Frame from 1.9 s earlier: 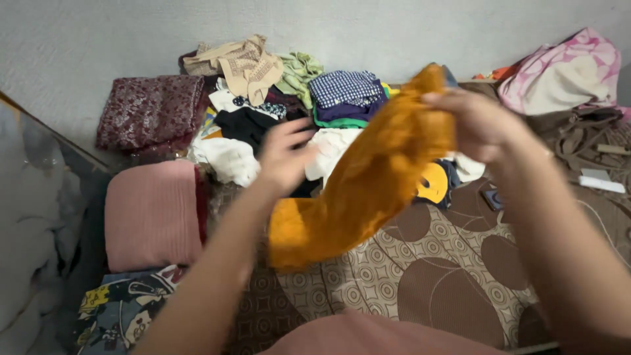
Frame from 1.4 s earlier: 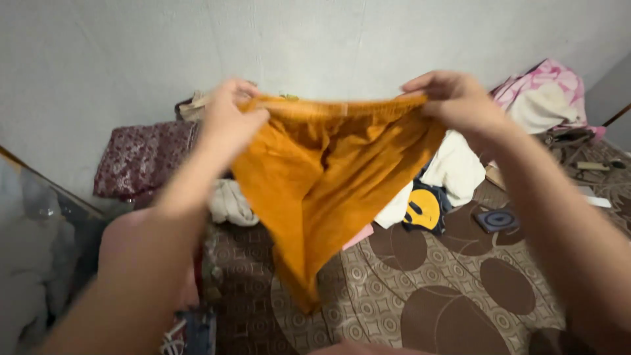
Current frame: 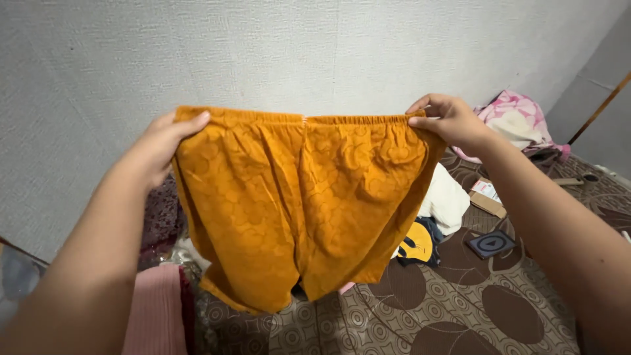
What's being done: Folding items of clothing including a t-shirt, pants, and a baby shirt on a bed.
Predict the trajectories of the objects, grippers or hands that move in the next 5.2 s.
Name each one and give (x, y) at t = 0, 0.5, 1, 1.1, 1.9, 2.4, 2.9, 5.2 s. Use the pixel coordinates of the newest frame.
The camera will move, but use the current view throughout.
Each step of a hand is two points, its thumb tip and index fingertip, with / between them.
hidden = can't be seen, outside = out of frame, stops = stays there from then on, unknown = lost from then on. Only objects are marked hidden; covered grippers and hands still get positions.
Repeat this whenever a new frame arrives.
mustard orange shorts: (304, 197) (313, 213) (315, 220) (315, 236) (299, 216) (228, 237) (197, 238) (225, 171)
left hand: (208, 118)/(211, 119) (233, 169)/(207, 152) (241, 154)/(238, 151) (271, 156)/(273, 150) (271, 103)/(280, 109) (158, 111)/(188, 116) (77, 123)/(92, 130) unknown
right hand: (412, 121)/(409, 116) (423, 138)/(417, 136) (409, 131)/(406, 131) (396, 138)/(393, 137) (358, 212)/(346, 209) (271, 233)/(244, 246) (295, 202)/(302, 219) (304, 173)/(298, 165)

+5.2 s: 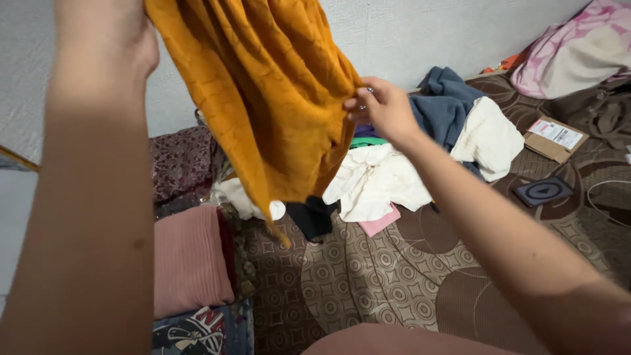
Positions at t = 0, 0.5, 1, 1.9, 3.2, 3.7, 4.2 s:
mustard orange shorts: (276, 99) (249, 138) (229, 127) (288, 154) (311, 99) (359, 134) (360, 158)
right hand: (359, 98)/(351, 90) (300, 177)/(296, 169) (366, 142)/(352, 147) (415, 139)/(392, 142) (443, 103)/(438, 97) (452, 83)/(441, 88) (459, 73)/(459, 76)

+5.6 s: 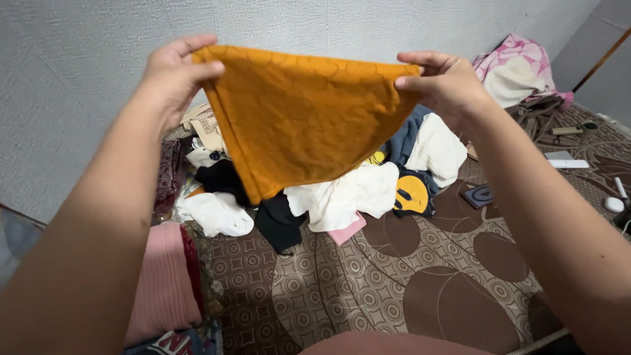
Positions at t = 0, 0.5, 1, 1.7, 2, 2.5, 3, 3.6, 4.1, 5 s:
mustard orange shorts: (301, 116) (317, 173) (336, 137) (323, 305) (321, 309) (323, 298) (360, 276) (353, 240) (310, 172) (254, 256)
left hand: (214, 62)/(216, 39) (247, 117)/(235, 111) (251, 140)/(243, 136) outside outside outside (351, 245)/(366, 230) (319, 234)/(317, 202) (259, 155)/(259, 132) (156, 212)/(150, 198)
right hand: (400, 80)/(397, 59) (392, 129)/(406, 118) (432, 148)/(434, 138) outside/(392, 354) outside/(388, 354) (387, 320)/(382, 317) (380, 217)/(366, 219) (406, 152)/(393, 154) (401, 181)/(397, 168) (415, 245)/(410, 237)

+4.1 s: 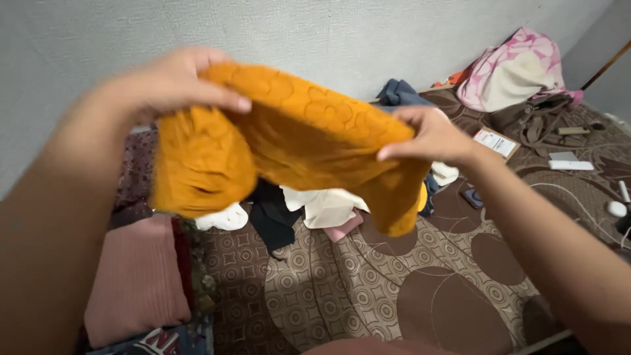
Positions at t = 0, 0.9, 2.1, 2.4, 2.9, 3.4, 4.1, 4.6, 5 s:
mustard orange shorts: (296, 133) (242, 219) (325, 219) (321, 215) (339, 235) (337, 233) (342, 226) (349, 231) (347, 229)
left hand: (247, 110)/(248, 90) (148, 166)/(143, 152) (256, 252)/(257, 263) (236, 244)/(233, 244) (311, 275)/(309, 284) (263, 268)/(267, 271) (290, 249)/(282, 239) (295, 260)/(288, 241) (297, 256)/(290, 242)
right hand: (383, 147)/(380, 136) (400, 221)/(395, 214) (418, 248)/(416, 259) (431, 249)/(432, 249) (444, 271)/(445, 279) (456, 257)/(453, 257) (433, 251)/(456, 253) (452, 256)/(462, 257) (419, 232)/(424, 219)

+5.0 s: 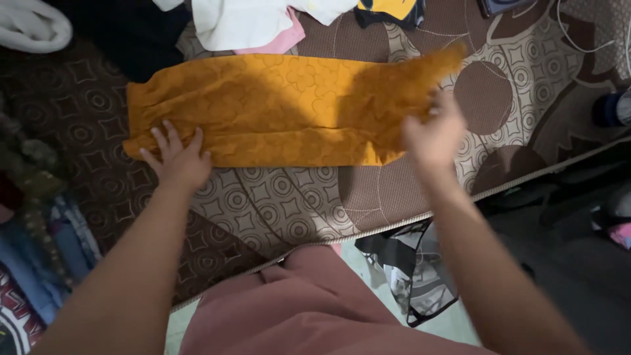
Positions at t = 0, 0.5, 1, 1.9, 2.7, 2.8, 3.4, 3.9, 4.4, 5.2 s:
mustard orange shorts: (286, 110) (257, 108) (294, 106) (273, 111) (289, 112) (286, 117) (272, 126) (265, 125) (269, 127) (247, 157)
left hand: (209, 153)/(197, 129) (232, 156)/(212, 120) (248, 161)/(228, 119) (219, 152)/(192, 116) (232, 143)/(201, 135) (222, 136)/(207, 129) (233, 117)/(214, 116) (257, 173)/(236, 106) (250, 192)/(240, 108) (181, 184)/(181, 175)
right hand: (409, 120)/(423, 96) (323, 155)/(327, 133) (454, 144)/(461, 134) (384, 130)/(398, 128) (296, 137)/(295, 100) (233, 157)/(237, 118) (301, 126)/(330, 93) (302, 177)/(289, 105) (309, 186)/(298, 110) (304, 153)/(303, 144)

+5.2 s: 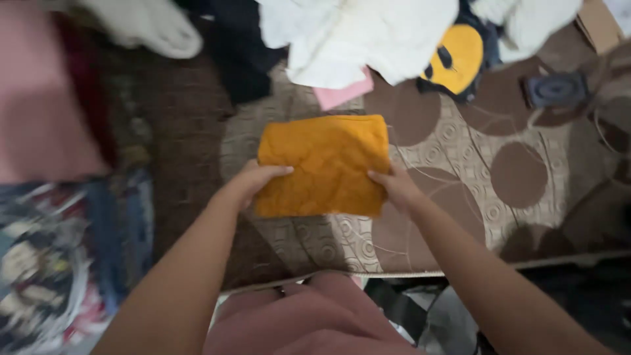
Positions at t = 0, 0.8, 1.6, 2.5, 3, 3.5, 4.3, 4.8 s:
mustard orange shorts: (323, 166) outside outside outside stops
left hand: (290, 170)/(281, 165) outside outside (83, 226)/(98, 208) (263, 183)/(253, 145) (366, 178)/(348, 131) (337, 96)/(344, 45) (421, 38)/(423, 14)
right hand: (367, 173)/(364, 167) outside outside (151, 244)/(177, 213) (375, 206)/(376, 169) (502, 201)/(498, 156) (537, 146)/(525, 84) (562, 144)/(550, 91)

